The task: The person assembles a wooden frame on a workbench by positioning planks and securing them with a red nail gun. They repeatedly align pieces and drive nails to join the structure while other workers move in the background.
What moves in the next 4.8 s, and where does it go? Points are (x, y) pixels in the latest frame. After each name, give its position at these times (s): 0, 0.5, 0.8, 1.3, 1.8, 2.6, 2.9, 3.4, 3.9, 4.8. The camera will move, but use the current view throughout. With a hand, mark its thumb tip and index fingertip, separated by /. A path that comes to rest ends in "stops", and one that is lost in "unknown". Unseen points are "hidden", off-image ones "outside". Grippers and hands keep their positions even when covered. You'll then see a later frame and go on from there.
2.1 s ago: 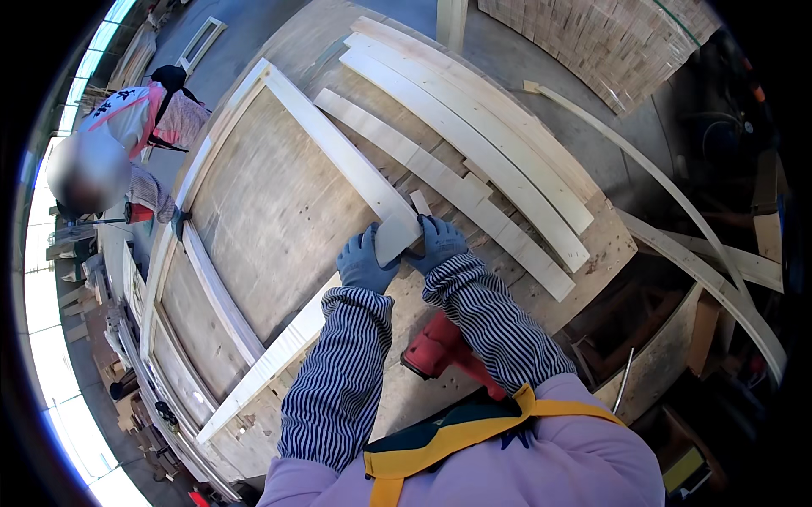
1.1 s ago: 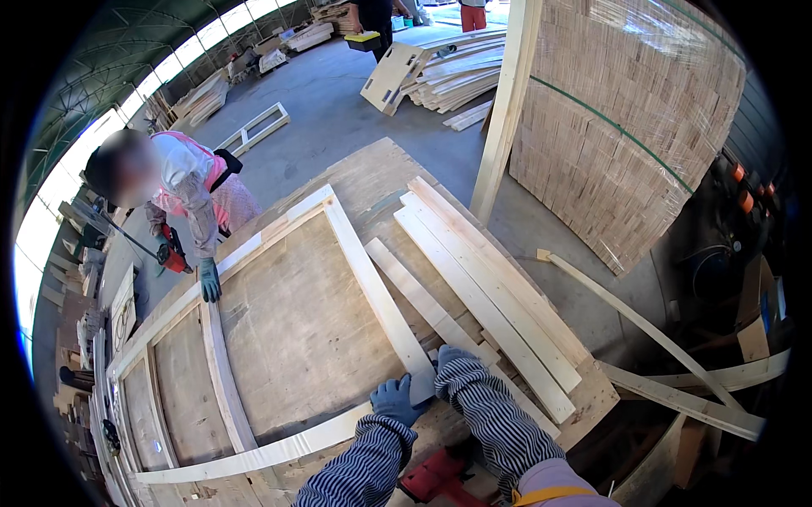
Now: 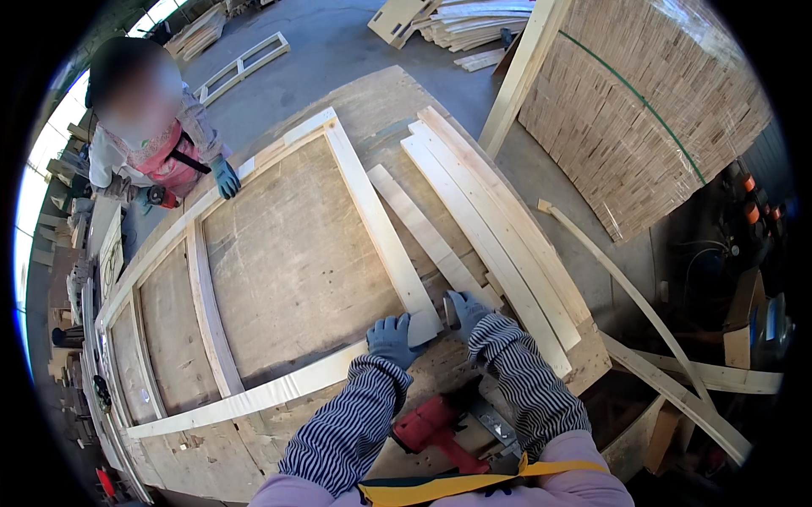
small wooden block: (450, 312) (434, 317) (437, 319) hidden hidden hidden hidden (436, 316) (447, 324) (436, 321)
left hand: (426, 346)/(406, 314) (426, 345)/(405, 312) (427, 346)/(406, 314) (423, 347)/(392, 307) (365, 447)/(334, 416) (374, 409)/(356, 377) (424, 347)/(405, 307) stops
right hand: (450, 323)/(454, 291) (444, 331)/(430, 295) (448, 338)/(428, 302) (440, 331)/(443, 282) (188, 201)/outside (467, 341)/(475, 322) (448, 318)/(449, 308) (434, 328)/(447, 308) (451, 326)/(440, 308) (445, 334)/(429, 299)

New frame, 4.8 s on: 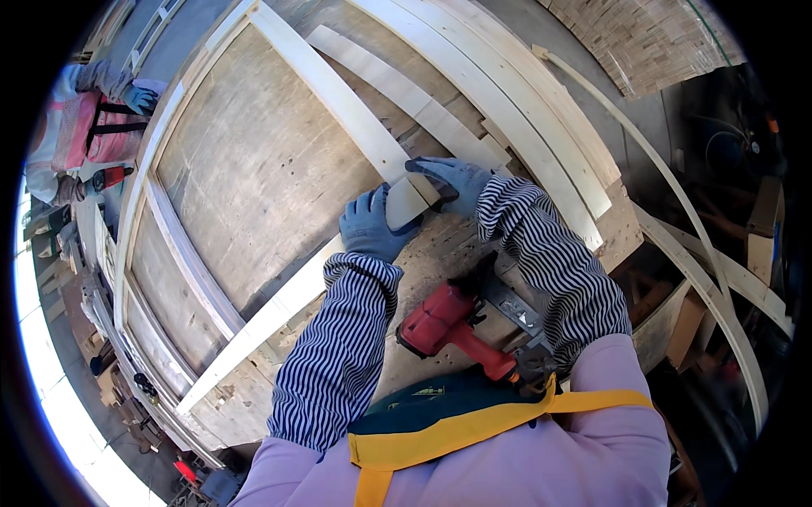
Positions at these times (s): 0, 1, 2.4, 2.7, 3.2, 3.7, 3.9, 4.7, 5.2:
red nail gun: (453, 324) (453, 324) (523, 254) (494, 168) (460, 160) (498, 174) (508, 211) (501, 221) (490, 212)
left hand: (416, 220)/(385, 186) (417, 219)/(414, 188) (429, 216)/(423, 185) (433, 215)/(422, 185) (430, 213)/(422, 185) (428, 214)/(419, 186) (435, 214)/(426, 185) (439, 211)/(414, 171) (442, 205)/(416, 165)
right hand: (440, 205)/(410, 164) (458, 200)/(456, 156) (527, 311)/(521, 273) (506, 234)/(494, 213) (491, 220)/(487, 209) (510, 248)/(496, 220) (519, 274)/(512, 230) (513, 279)/(503, 235) (502, 262)/(495, 223)

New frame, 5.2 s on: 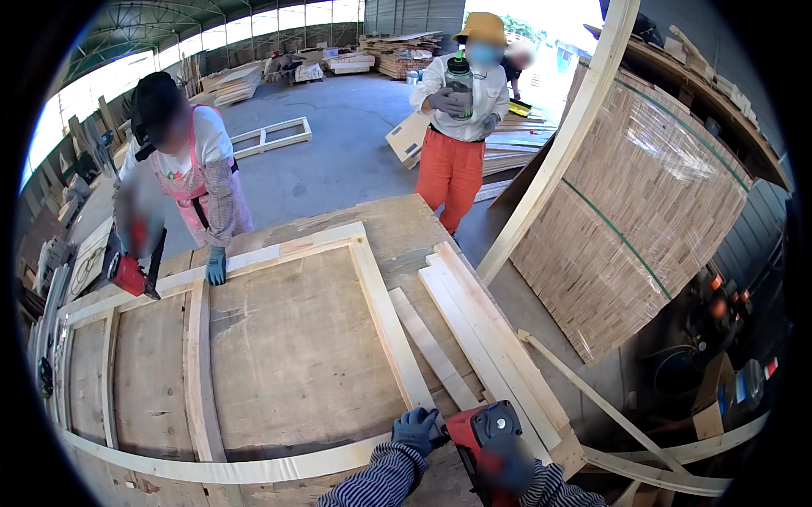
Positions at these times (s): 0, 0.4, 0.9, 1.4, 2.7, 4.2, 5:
red nail gun: (482, 444) (482, 434) (486, 451) (489, 443) (503, 450) (490, 470) outside
left hand: (445, 440)/(434, 411) (446, 442)/(433, 413) (443, 448)/(435, 417) (445, 443)/(436, 412) (428, 447)/(411, 419) (436, 446)/(417, 420) (249, 492)/(219, 458)
right hand: (482, 477)/(479, 455) (479, 467)/(479, 446) (484, 488)/(481, 466) (485, 479)/(483, 464) (492, 484)/(492, 464) outside/(476, 486) outside

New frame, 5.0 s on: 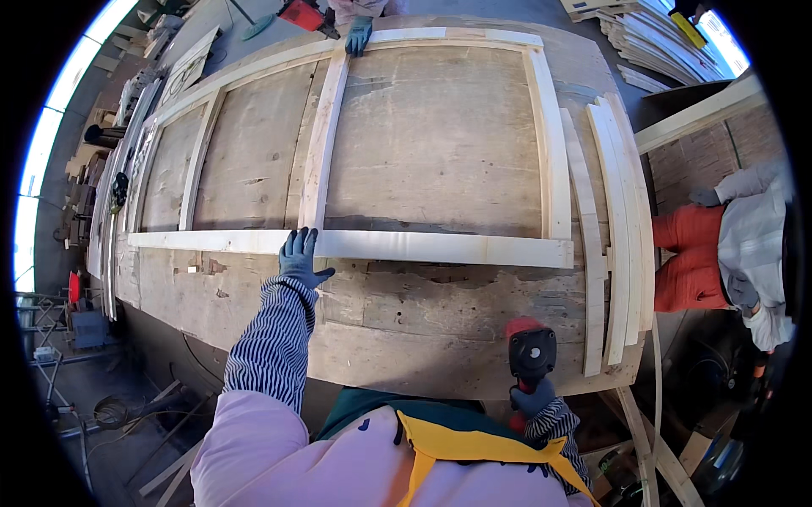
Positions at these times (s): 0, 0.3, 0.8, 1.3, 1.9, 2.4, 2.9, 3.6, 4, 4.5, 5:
red nail gun: (529, 355) (465, 354) (343, 271) (340, 235) (332, 222) (326, 231) (329, 265) (323, 277) (313, 280) (196, 267) (173, 222)
wooden frame with crossbars: (320, 142) (320, 144) (327, 147) (332, 152) (336, 142) (342, 145) (348, 148) (350, 140) (274, 150) (274, 150) (274, 141)
left hand: (334, 272)/(314, 229) (315, 261)/(305, 221) (320, 259)/(318, 228) (323, 263)/(317, 226) (322, 265)/(318, 228) (324, 265)/(321, 228) (322, 261)/(322, 227) (324, 261)/(321, 225) (218, 266)/(211, 237) (179, 258)/(172, 232) (191, 250)/(192, 228)
right hand: (512, 394)/(517, 377) (444, 396)/(452, 366) (326, 320)/(334, 299) (323, 273)/(334, 262) (312, 255)/(322, 250) (309, 271)/(317, 265) (311, 304)/(319, 295) (307, 309)/(312, 303) (305, 308)/(307, 310) (194, 289)/(198, 288) (169, 239)/(176, 240)

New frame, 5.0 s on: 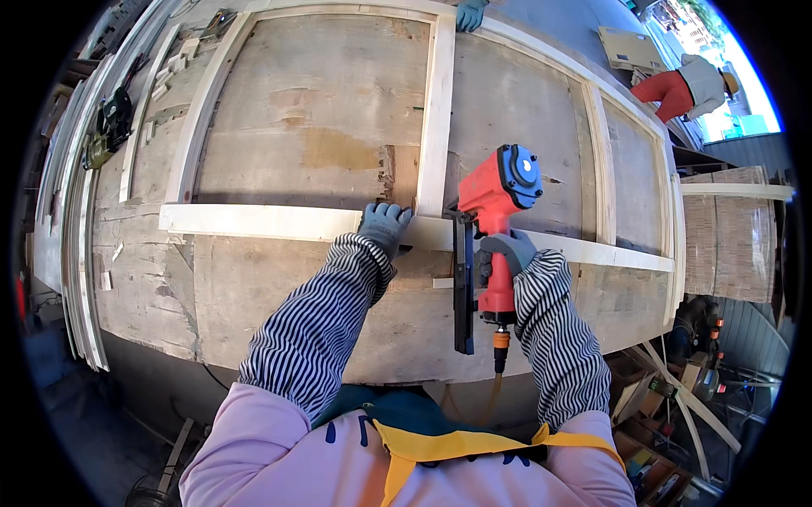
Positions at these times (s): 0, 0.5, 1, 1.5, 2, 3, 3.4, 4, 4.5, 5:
red nail gun: (495, 209) (488, 204) (489, 208) (460, 173) (434, 170) (457, 233) (461, 327) (449, 331) stops
wooden frame with crossbars: (523, 129) (510, 132) (503, 134) (505, 130) (508, 132) (508, 131) (509, 138) (515, 143) (511, 145) (509, 148)
left hand: (406, 248)/(407, 210) (406, 247)/(406, 211) (407, 250)/(404, 211) (407, 252)/(402, 209) (411, 256)/(402, 209) (406, 255)/(404, 209) (416, 204)/(440, 203) (422, 207)/(431, 212) (419, 203)/(437, 187) (409, 254)/(405, 212)
right hand: (484, 239)/(482, 240) (473, 244)/(472, 244) (476, 250)/(475, 248) (458, 222)/(454, 220) (439, 223)/(438, 216) (453, 283)/(454, 262) (464, 359)/(482, 329) (441, 252)/(447, 214) (439, 252)/(448, 216) (434, 252)/(442, 218)

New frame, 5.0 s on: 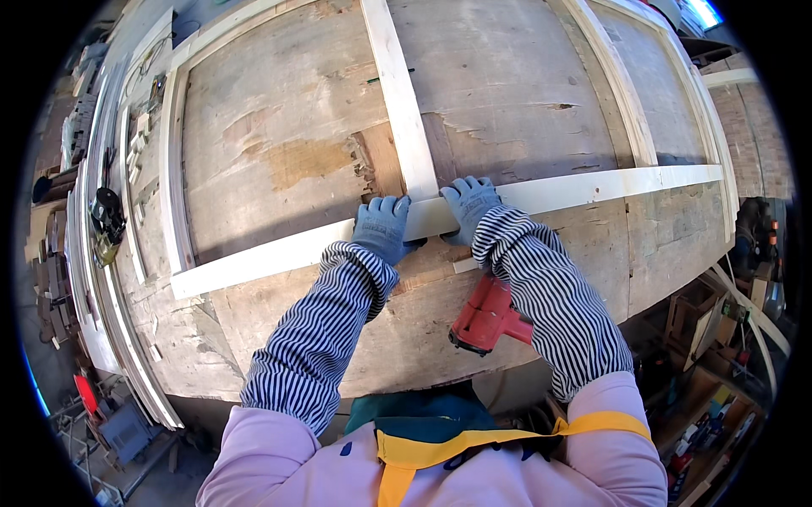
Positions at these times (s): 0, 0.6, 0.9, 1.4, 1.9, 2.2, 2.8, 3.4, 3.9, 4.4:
red nail gun: (488, 317) (498, 308) (495, 305) (504, 253) (499, 266) (490, 257) (506, 312) (529, 276) stops
wooden frame with crossbars: (501, 86) (502, 91) (507, 87) (499, 74) (497, 71) (498, 69) (497, 59) stops
left hand: (421, 245)/(403, 200) (418, 243)/(401, 199) (418, 241)/(398, 198) (425, 241)/(406, 201) (414, 239)/(410, 202) (424, 243)/(411, 204) (431, 244)/(413, 198) (379, 464)/(360, 458) (353, 445)/(343, 438) (314, 425)/(307, 420)
right hand: (447, 235)/(447, 193) (510, 334)/(525, 302) (502, 339)/(521, 298) (493, 301)/(500, 277) (485, 307)/(489, 283) (478, 303)/(484, 278) (503, 345)/(509, 314) (535, 305)/(546, 270) (515, 336)/(533, 300) (507, 398)/(531, 371)

